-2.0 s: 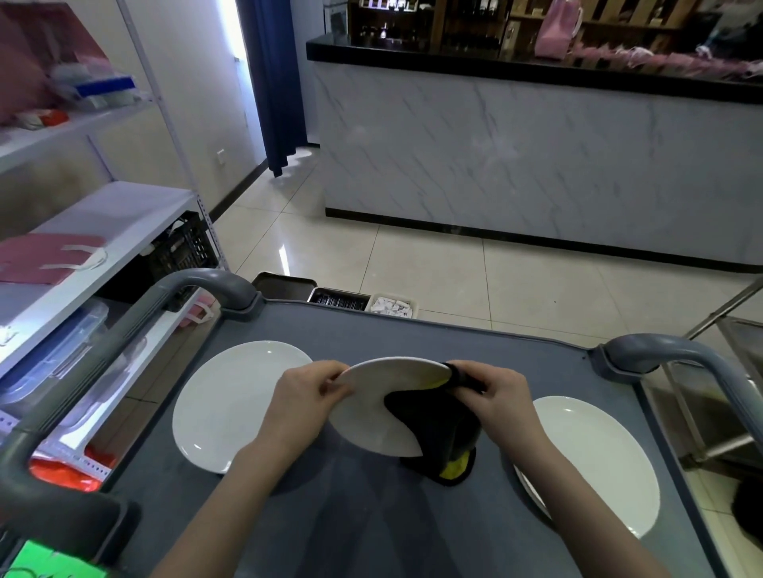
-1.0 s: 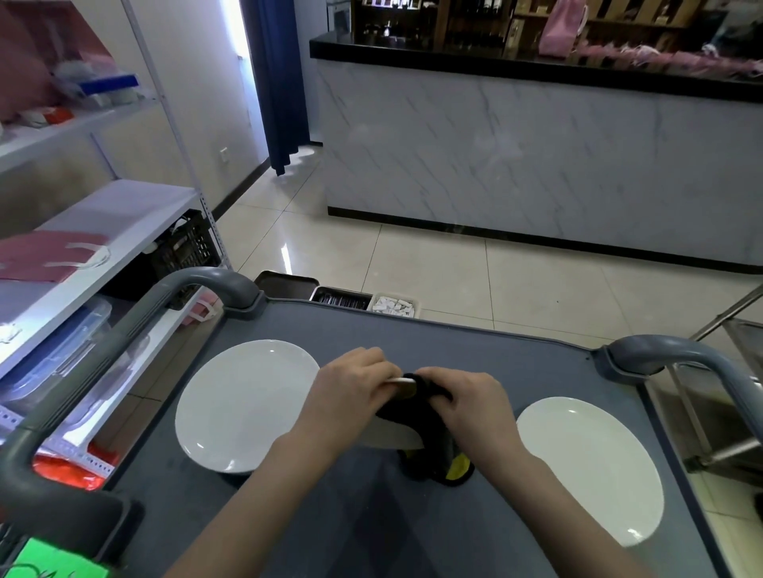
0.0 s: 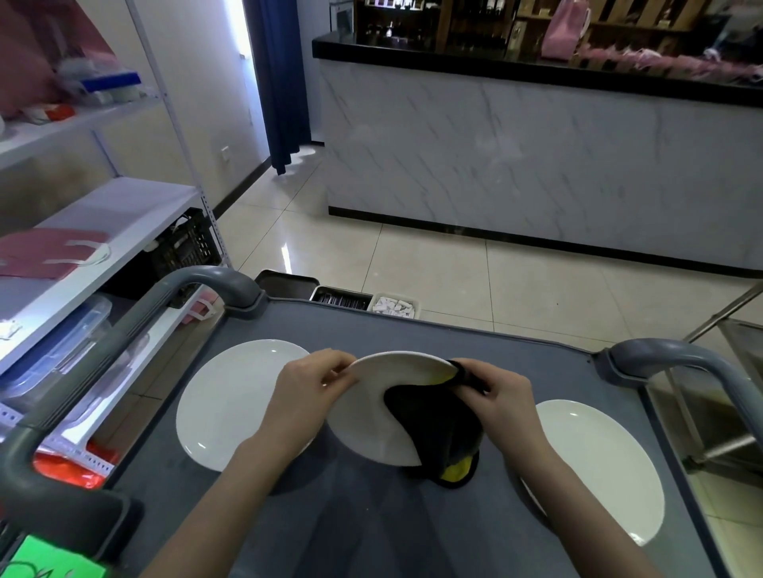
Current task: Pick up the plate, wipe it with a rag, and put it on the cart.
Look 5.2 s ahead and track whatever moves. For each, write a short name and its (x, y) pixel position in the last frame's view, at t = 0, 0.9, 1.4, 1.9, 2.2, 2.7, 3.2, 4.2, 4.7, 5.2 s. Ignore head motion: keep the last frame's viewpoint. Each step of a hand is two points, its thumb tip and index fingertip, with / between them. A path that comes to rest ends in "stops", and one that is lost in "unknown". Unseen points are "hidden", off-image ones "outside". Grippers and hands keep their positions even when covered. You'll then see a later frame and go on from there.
white round plate: (392, 408) (392, 422) (383, 410) (374, 405) (380, 407) (346, 408) (372, 416) (337, 367) (341, 378) (406, 369)
black and yellow rag: (440, 425) (427, 431) (415, 439) (425, 422) (418, 400) (410, 412) (412, 410) (404, 413) (401, 458) (413, 445)
left hand: (357, 375)/(360, 376) (395, 388)/(392, 384) (376, 376)/(378, 391) (348, 406)/(341, 358) (352, 414)/(351, 359) (315, 412)/(311, 360) (348, 414)/(337, 344) (306, 365)/(288, 321) (302, 367)/(282, 333) (344, 341)/(352, 348)
right hand: (455, 388)/(439, 366) (438, 402)/(418, 384) (439, 431)/(413, 406) (455, 424)/(438, 406) (376, 427)/(358, 380) (388, 452)/(371, 405) (386, 371)/(374, 331) (363, 451)/(345, 403) (412, 431)/(411, 377) (467, 360)/(455, 357)

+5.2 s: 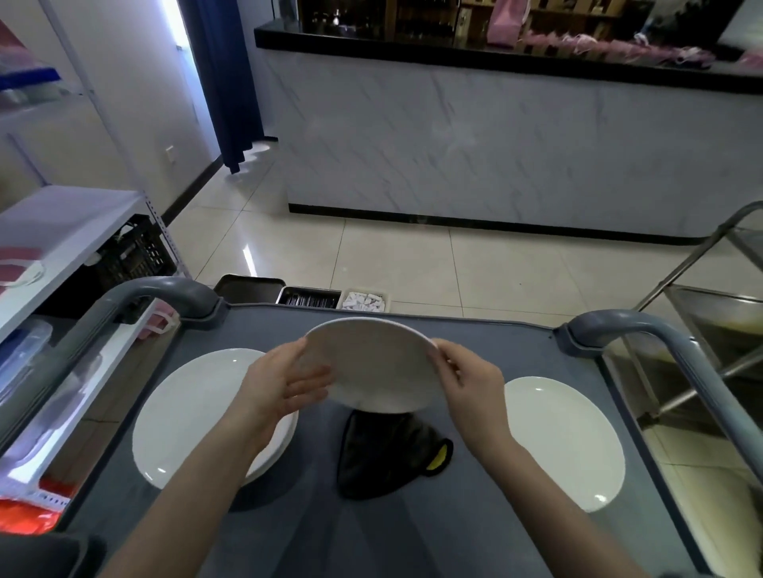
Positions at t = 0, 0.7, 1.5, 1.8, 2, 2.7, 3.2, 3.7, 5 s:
white round plate: (374, 365) (498, 405) (559, 440) stops
white round plate: (211, 417) (211, 417) (211, 417) (211, 417) (211, 417) (211, 417) (211, 417) (246, 421) (339, 382)
left hand: (307, 343)/(317, 349) (431, 378)/(438, 361) (498, 412)/(517, 393) (493, 411)/(510, 398) (493, 412)/(512, 403) (429, 386)/(438, 375) (214, 414)/(222, 394) (148, 444)/(154, 409) (282, 405)/(287, 377)
right hand: (432, 350)/(420, 348) (573, 416)/(569, 388) (642, 465)/(629, 454) (630, 464)/(614, 446) (632, 465)/(613, 448) (523, 404)/(513, 389) (319, 404)/(313, 390) (279, 410)/(281, 383) (390, 389)/(384, 357)

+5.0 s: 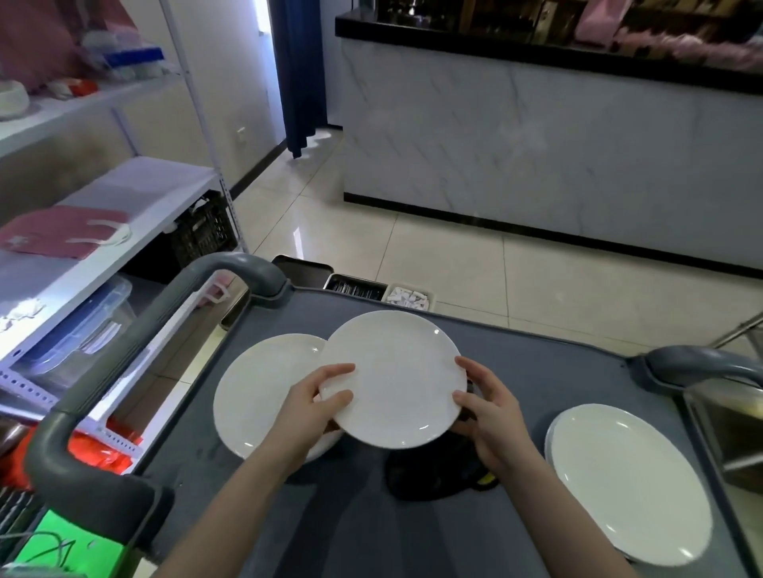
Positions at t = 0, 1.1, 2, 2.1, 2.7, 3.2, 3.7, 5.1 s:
black and yellow rag: (439, 465) (441, 455) (539, 399) (543, 397) (472, 413) (470, 407) (470, 375) (456, 447)
white round plate: (392, 379) (375, 377) (395, 367) (403, 367) (414, 379) (403, 408) (423, 421) (383, 408)
left hand: (347, 395)/(356, 369) (337, 392)/(330, 356) (352, 379)/(328, 331) (360, 380)/(334, 331) (375, 384)/(359, 337) (360, 402)/(347, 357) (382, 405)/(370, 358) (344, 387)/(340, 346)
right hand: (455, 397)/(454, 363) (484, 482)/(479, 457) (575, 351)/(555, 327) (575, 345)/(554, 328) (421, 459)/(399, 403) (452, 471)/(430, 412) (416, 378)/(414, 331) (463, 525)/(431, 470)

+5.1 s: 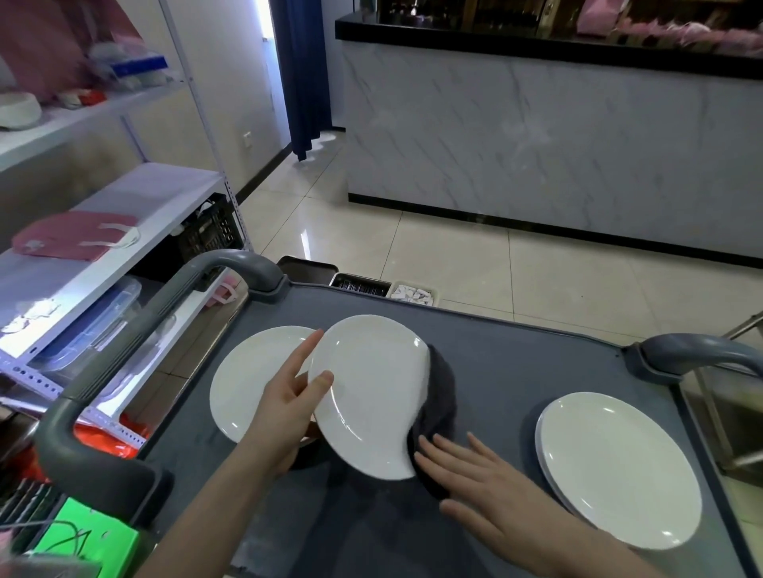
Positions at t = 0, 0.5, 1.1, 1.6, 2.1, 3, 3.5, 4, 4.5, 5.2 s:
black and yellow rag: (434, 427) (429, 410) (442, 406) (437, 389) (425, 408) (429, 392) (431, 413) (439, 389) (468, 408) (474, 428)
white round plate: (376, 397) (393, 386) (365, 382) (392, 388) (390, 376) (397, 388) (382, 374) (396, 400) (398, 393) (399, 409)
left hand: (330, 372)/(325, 332) (348, 365)/(352, 330) (313, 360)/(306, 321) (348, 368)/(341, 323) (347, 364)/(341, 320) (350, 368)/(346, 324) (339, 359)/(331, 318) (349, 387)/(339, 337) (350, 386)/(345, 329) (358, 377)/(379, 354)
right hand: (440, 501)/(413, 450) (351, 439)/(341, 380) (397, 438)/(383, 391) (380, 363)/(376, 320) (354, 436)/(343, 381) (370, 386)/(367, 334) (367, 441)/(355, 388) (428, 381)/(415, 358) (454, 372)/(461, 336) (464, 387)/(456, 371)

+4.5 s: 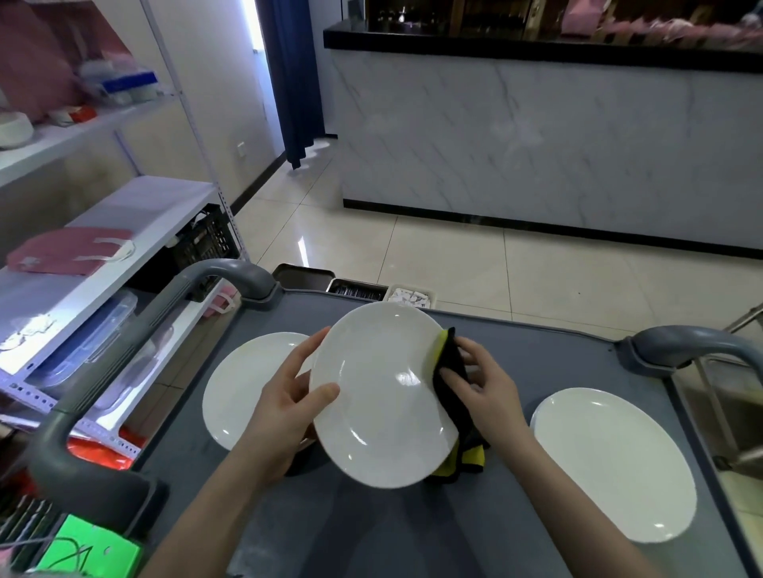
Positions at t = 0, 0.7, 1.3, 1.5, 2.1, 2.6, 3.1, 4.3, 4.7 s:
black and yellow rag: (457, 408) (463, 427) (462, 421) (469, 419) (469, 420) (453, 435) (461, 428) stops
white round plate: (386, 394) (387, 410) (394, 413) (400, 398) (404, 397) (404, 406) (403, 389) (395, 395) (393, 406)
left hand: (337, 390)/(331, 333) (345, 380)/(364, 356) (374, 381)/(378, 375) (350, 384)/(358, 380) (362, 380)/(367, 381) (389, 385)/(397, 373) (358, 366)/(367, 362) (351, 370)/(358, 372) (366, 372)/(370, 369)
right hand: (442, 372)/(447, 335) (452, 387)/(444, 371) (443, 371)/(430, 359) (466, 372)/(458, 358) (465, 371)/(451, 353) (436, 373)/(417, 365) (463, 370)/(448, 357) (459, 373)/(449, 357) (449, 376)/(431, 360)

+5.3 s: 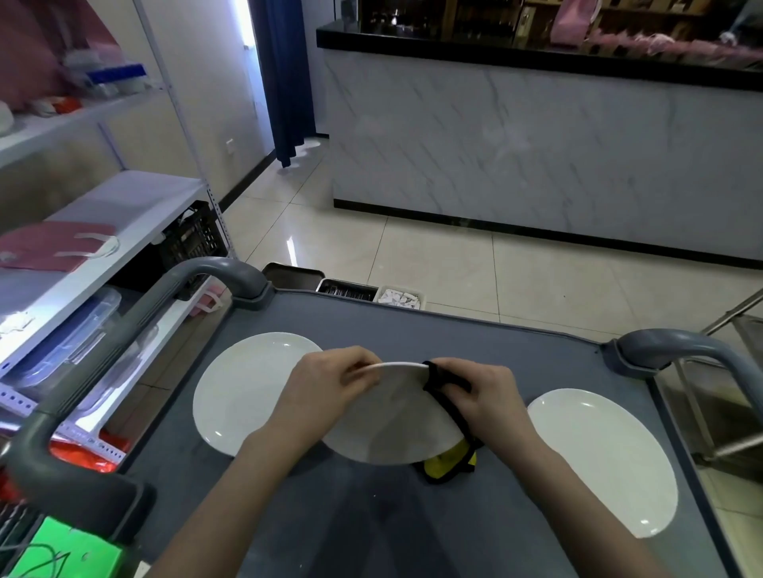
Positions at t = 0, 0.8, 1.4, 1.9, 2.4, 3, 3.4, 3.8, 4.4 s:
black and yellow rag: (453, 429) (459, 423) (453, 424) (447, 435) (458, 430) (432, 441) (441, 421) (421, 393) (420, 396)
white round plate: (392, 412) (392, 395) (393, 412) (397, 414) (401, 406) (400, 410) (375, 411) (371, 396) (364, 396)
left hand: (373, 376)/(377, 373) (353, 372)/(355, 375) (372, 377)/(376, 374) (386, 372)/(392, 370) (369, 374)/(377, 372) (362, 361)/(370, 382) (351, 412)/(352, 375) (348, 406)/(352, 354) (337, 398)/(334, 343)
right hand: (441, 381)/(425, 366) (452, 376)/(439, 360) (444, 380)/(426, 364) (424, 381)/(406, 370) (445, 380)/(431, 367) (450, 406)/(428, 389) (440, 440)/(418, 423) (370, 392)/(352, 354) (367, 391)/(355, 352)

